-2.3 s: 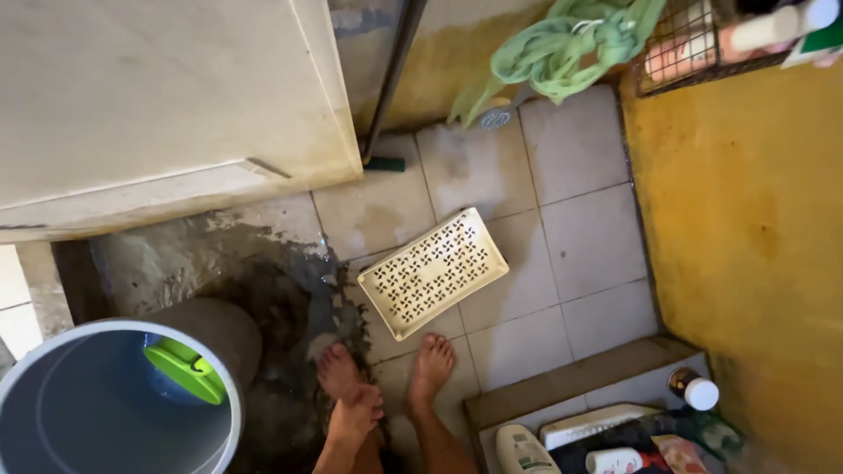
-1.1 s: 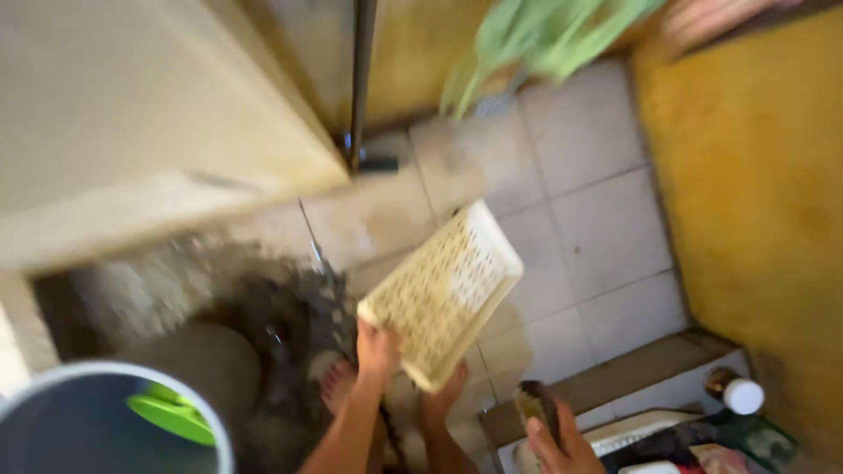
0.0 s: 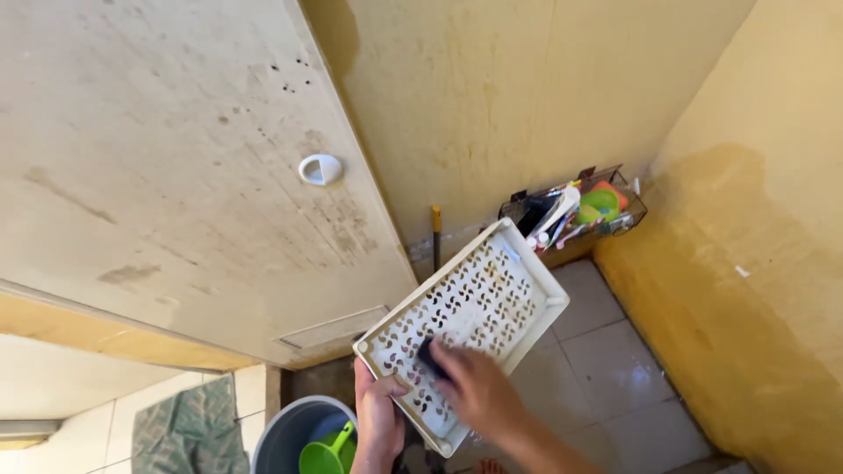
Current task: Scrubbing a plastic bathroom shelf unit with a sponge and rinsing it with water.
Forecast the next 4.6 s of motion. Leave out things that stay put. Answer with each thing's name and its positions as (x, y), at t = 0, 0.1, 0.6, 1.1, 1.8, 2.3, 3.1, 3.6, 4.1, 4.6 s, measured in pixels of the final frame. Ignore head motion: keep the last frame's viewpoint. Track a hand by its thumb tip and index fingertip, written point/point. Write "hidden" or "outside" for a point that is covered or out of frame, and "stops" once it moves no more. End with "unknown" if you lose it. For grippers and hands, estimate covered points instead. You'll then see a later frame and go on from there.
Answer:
cream perforated plastic shelf tray: (464, 327) (473, 315) (507, 325) (539, 334) (559, 361) (570, 360) (594, 462) outside (637, 469) outside
black scrubbing sponge: (433, 357) (427, 382) (560, 260) (454, 360) (503, 327) (482, 427) outside outside (576, 464) outside
left hand: (399, 392)/(384, 340) (401, 387)/(385, 333) (420, 377)/(416, 313) (426, 330)/(439, 329) (455, 324)/(464, 320) (441, 312)/(464, 311) (534, 359)/(548, 364) (574, 372)/(582, 382) (590, 363)/(603, 368) (612, 389)/(618, 392)
right hand: (440, 385)/(439, 341) (432, 403)/(426, 361) (540, 284)/(556, 251) (456, 387)/(454, 345) (491, 355)/(501, 316) (509, 445)/(480, 426) outside outside outside/(575, 468) outside

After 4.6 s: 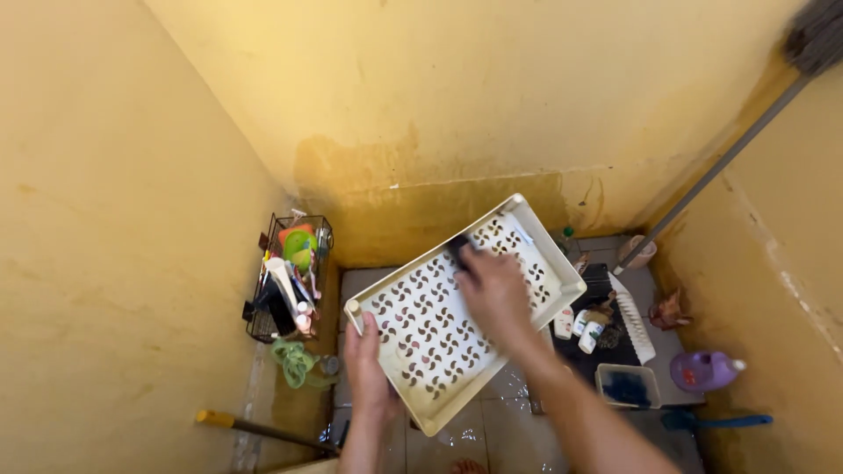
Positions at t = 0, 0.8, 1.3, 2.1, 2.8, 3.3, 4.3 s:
cream perforated plastic shelf tray: (461, 313) (461, 298) (461, 265) (481, 287) (472, 287) (460, 291) (464, 303)
black scrubbing sponge: (462, 253) (494, 230) (404, 357) (399, 366) (399, 366) (527, 303) (463, 344)
left hand: (360, 313)/(372, 302) (361, 312)/(372, 298) (333, 312)/(364, 290) (339, 285)/(370, 271) (348, 276)/(370, 267) (336, 279)/(360, 267) (363, 294)/(373, 292)
right hand: (457, 280)/(461, 253) (485, 260)/(488, 232) (418, 385)/(402, 348) (422, 371)/(394, 363) (424, 368)/(399, 355) (560, 310)/(512, 309) (480, 356)/(447, 355)

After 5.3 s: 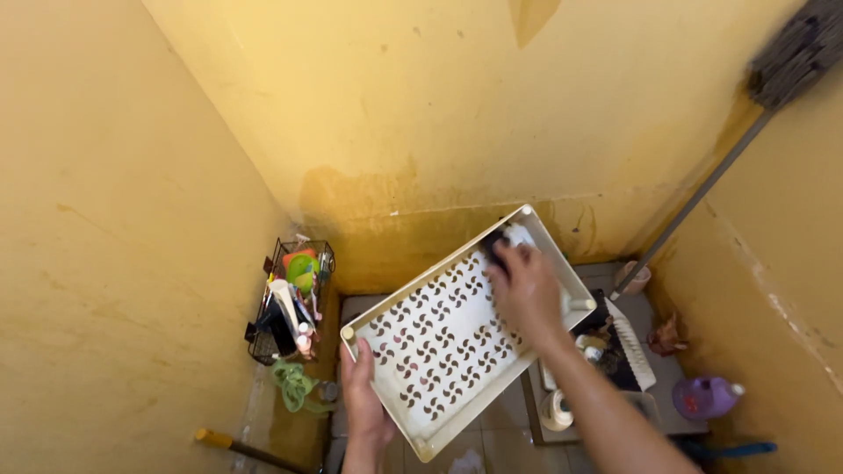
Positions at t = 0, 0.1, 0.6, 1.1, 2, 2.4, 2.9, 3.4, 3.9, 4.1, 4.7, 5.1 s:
cream perforated plastic shelf tray: (464, 329) (460, 331) (466, 327) (468, 308) (469, 311) (434, 319) (449, 279) (489, 310) (445, 277) (435, 274) (411, 271) (443, 284)
black scrubbing sponge: (497, 252) (450, 280) (416, 308) (389, 345) (404, 370) (510, 252) (510, 197) (467, 203) (446, 366) (440, 369) (421, 380) (386, 319)
left hand: (360, 343)/(369, 331) (365, 343)/(371, 330) (355, 347)/(365, 333) (356, 333)/(367, 325) (353, 324)/(368, 312) (342, 351)/(341, 332) (366, 348)/(336, 327) (432, 280)/(439, 269) (366, 278)/(388, 267) (354, 291)/(376, 272) (323, 306)/(346, 279) (356, 300)/(372, 273)
right hand: (485, 276)/(495, 253) (447, 308)/(455, 283) (419, 317)/(411, 299) (396, 366)/(392, 333) (420, 385)/(402, 361) (505, 274)/(506, 248) (519, 221)/(522, 193) (483, 229)/(473, 205) (453, 396)/(443, 354) (442, 400)/(436, 360) (434, 385)/(417, 336) (400, 334)/(385, 286)

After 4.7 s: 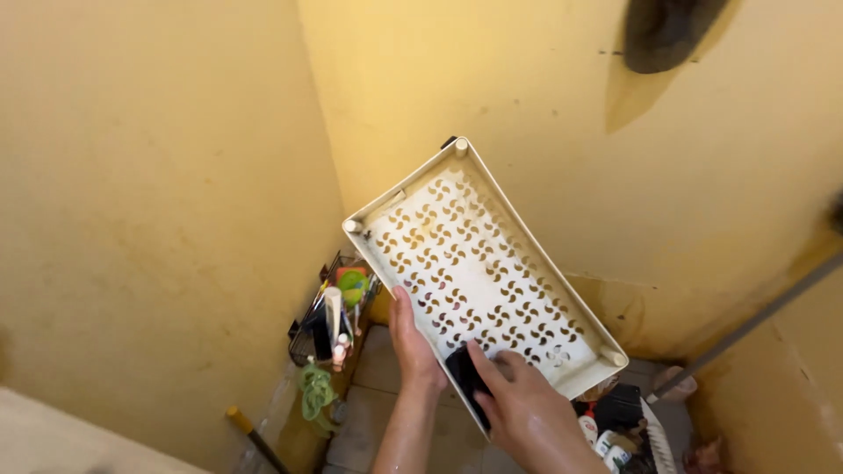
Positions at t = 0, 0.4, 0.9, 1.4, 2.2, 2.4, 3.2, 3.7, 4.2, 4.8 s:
cream perforated plastic shelf tray: (477, 279) (504, 298) (502, 305) (516, 306) (552, 342) (543, 341) (536, 352) (548, 358) (538, 351) (492, 311)
black scrubbing sponge: (468, 379) (449, 315) (456, 352) (452, 301) (461, 314) (469, 285) (496, 271) (462, 316) (451, 315) (478, 346)
left hand: (395, 290)/(415, 274) (424, 293)/(438, 275) (410, 294)/(432, 280) (443, 293)/(445, 272) (430, 293)/(464, 303) (427, 299)/(462, 300) (428, 307)/(460, 310) (426, 311)/(462, 312) (412, 297)/(452, 300) (407, 285)/(433, 275)
right hand: (479, 388)/(473, 338) (458, 332)/(456, 284) (469, 372)/(460, 324) (460, 320)/(457, 275) (462, 341)/(452, 308) (471, 311)/(465, 289) (493, 311)/(492, 275) (479, 348)/(467, 313) (470, 352)/(455, 315) (502, 372)/(477, 344)

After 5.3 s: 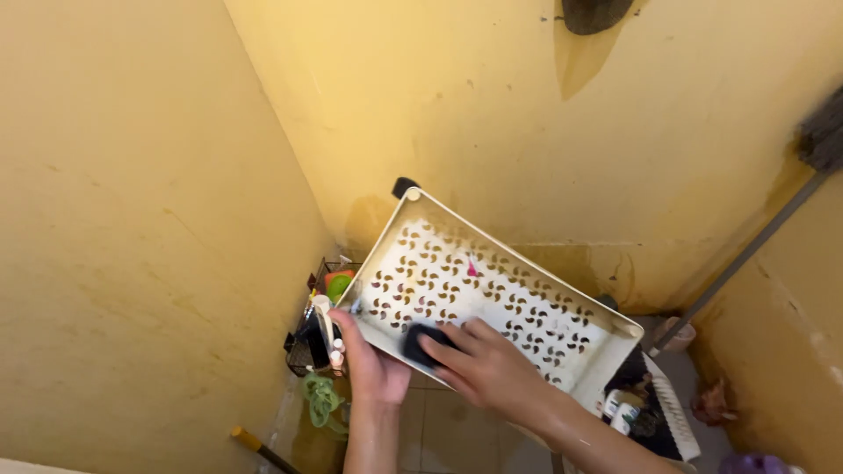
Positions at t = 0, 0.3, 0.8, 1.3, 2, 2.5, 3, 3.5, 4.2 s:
cream perforated plastic shelf tray: (483, 309) (484, 326) (461, 323) (468, 326) (510, 335) (511, 296) (492, 283) (473, 318) (470, 304)
black scrubbing sponge: (425, 345) (442, 302) (471, 264) (450, 272) (442, 300) (495, 235) (415, 300) (474, 228) (434, 252)
left hand: (334, 310)/(381, 279) (397, 330)/(411, 312) (423, 361)/(374, 330) (420, 324)/(346, 270) (377, 304)/(387, 297) (440, 355)/(412, 313) (420, 349)/(393, 307) (407, 376)/(382, 330) (397, 381)/(371, 336)
right hand: (444, 373)/(428, 337) (452, 337)/(441, 305) (460, 291)/(483, 237) (455, 291)/(461, 240) (461, 323)/(446, 309) (489, 245)/(506, 226) (419, 335)/(436, 272) (454, 257)/(484, 209) (418, 288)/(439, 234)

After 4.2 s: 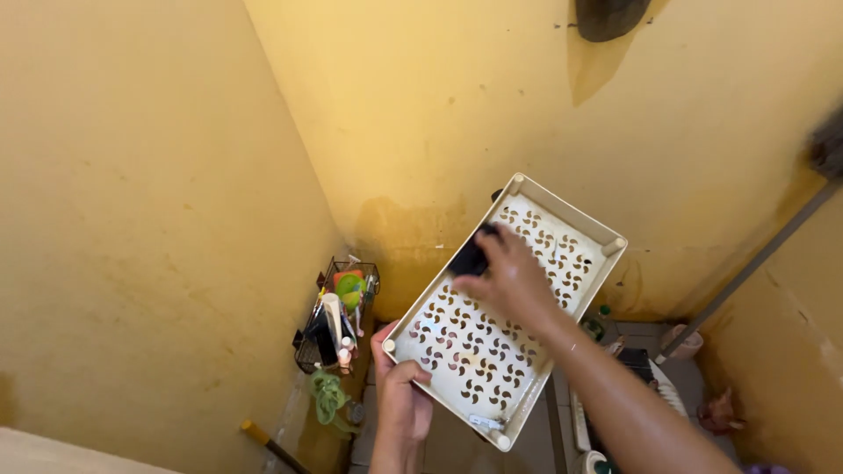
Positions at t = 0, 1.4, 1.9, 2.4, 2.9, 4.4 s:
cream perforated plastic shelf tray: (502, 311) (491, 313) (498, 322) (483, 328) (452, 305) (479, 328)
black scrubbing sponge: (472, 254) (421, 329) (489, 245) (491, 246) (518, 304) (531, 266)
left hand: (421, 377)/(400, 329) (423, 371)/(397, 326) (424, 385)/(398, 334) (419, 389)/(393, 337) (426, 353)/(403, 329) (441, 369)/(406, 347)
right hand: (452, 288)/(478, 237) (418, 363)/(428, 305) (468, 281)/(491, 233) (465, 277)/(496, 231) (517, 289)/(518, 273) (519, 277)/(521, 260)

